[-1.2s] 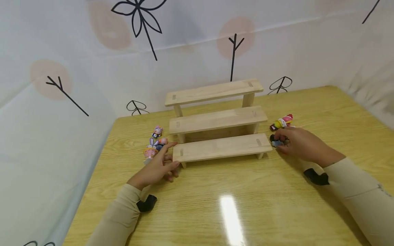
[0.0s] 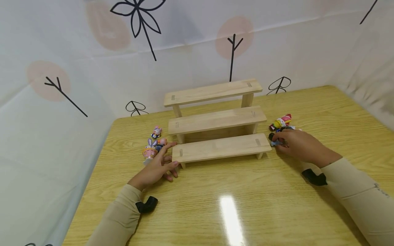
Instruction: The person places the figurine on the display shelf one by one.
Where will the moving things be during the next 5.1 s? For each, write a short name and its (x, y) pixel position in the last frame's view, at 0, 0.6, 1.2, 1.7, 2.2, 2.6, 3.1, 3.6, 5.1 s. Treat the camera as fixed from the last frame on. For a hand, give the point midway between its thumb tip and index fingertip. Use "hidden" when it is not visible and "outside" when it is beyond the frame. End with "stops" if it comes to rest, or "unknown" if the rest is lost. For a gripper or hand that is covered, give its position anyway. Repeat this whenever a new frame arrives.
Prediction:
small light blue figurine: (275, 143) (276, 139) (275, 134) (275, 131) (263, 128) (230, 122) (200, 122) (187, 121) (183, 122)
right hand: (281, 146) (280, 141) (280, 136) (279, 134) (268, 131) (234, 125) (204, 122) (190, 122) (185, 122)

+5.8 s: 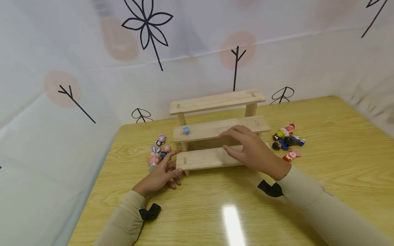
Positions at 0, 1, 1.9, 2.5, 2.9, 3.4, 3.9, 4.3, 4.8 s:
pink bear figurine with red hat: (284, 131) (284, 131) (283, 132) (281, 129) (282, 128) (281, 129) (282, 127) (285, 124) (285, 117)
right hand: (227, 144) (285, 115) (294, 127) (290, 127) (289, 129) (289, 130) (291, 128) (291, 124) (292, 115)

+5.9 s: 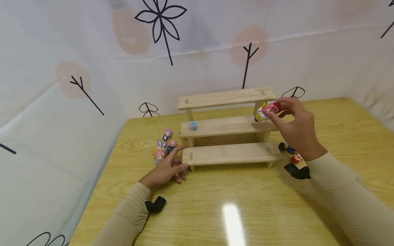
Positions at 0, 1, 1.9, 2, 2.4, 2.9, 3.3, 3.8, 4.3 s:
pink bear figurine with red hat: (267, 111) (216, 116) (207, 118) stops
right hand: (278, 108) (218, 112) (211, 115) (214, 114) (229, 116) (256, 127) (281, 129) (292, 139) (290, 146)

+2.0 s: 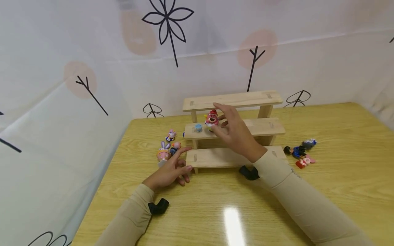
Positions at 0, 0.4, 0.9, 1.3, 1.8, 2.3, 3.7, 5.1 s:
toy man in blue jacket and black cap: (295, 151) (295, 151) (295, 151) (295, 151) (295, 151) (295, 150) (297, 154) (287, 125)
right hand: (219, 116) (235, 118) (261, 130) (287, 132) (298, 143) (296, 150) (297, 155) (284, 121)

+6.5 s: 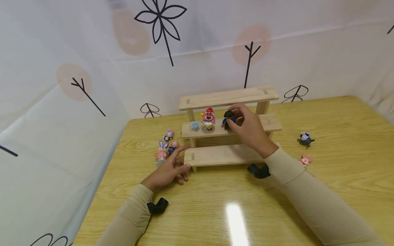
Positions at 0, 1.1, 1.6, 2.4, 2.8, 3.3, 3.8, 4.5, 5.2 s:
blue and white figurine with dark eared hood: (305, 139) (305, 139) (306, 138) (306, 137) (305, 138) (303, 138) (303, 138) (302, 137) (303, 120)
right hand: (234, 115) (262, 120) (290, 123) (304, 138) (304, 138) (306, 137) (307, 139) (302, 137) (306, 120)

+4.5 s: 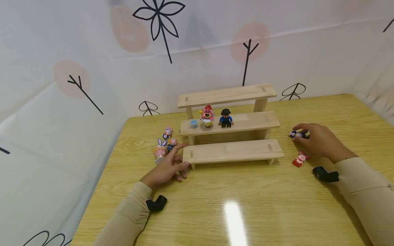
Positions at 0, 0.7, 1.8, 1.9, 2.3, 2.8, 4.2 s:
blue and white figurine with dark eared hood: (299, 135) (301, 118) (256, 116) (252, 115) (246, 117) stops
right hand: (299, 134) (304, 117) (262, 112) (260, 112) (250, 114) (248, 115) (279, 117)

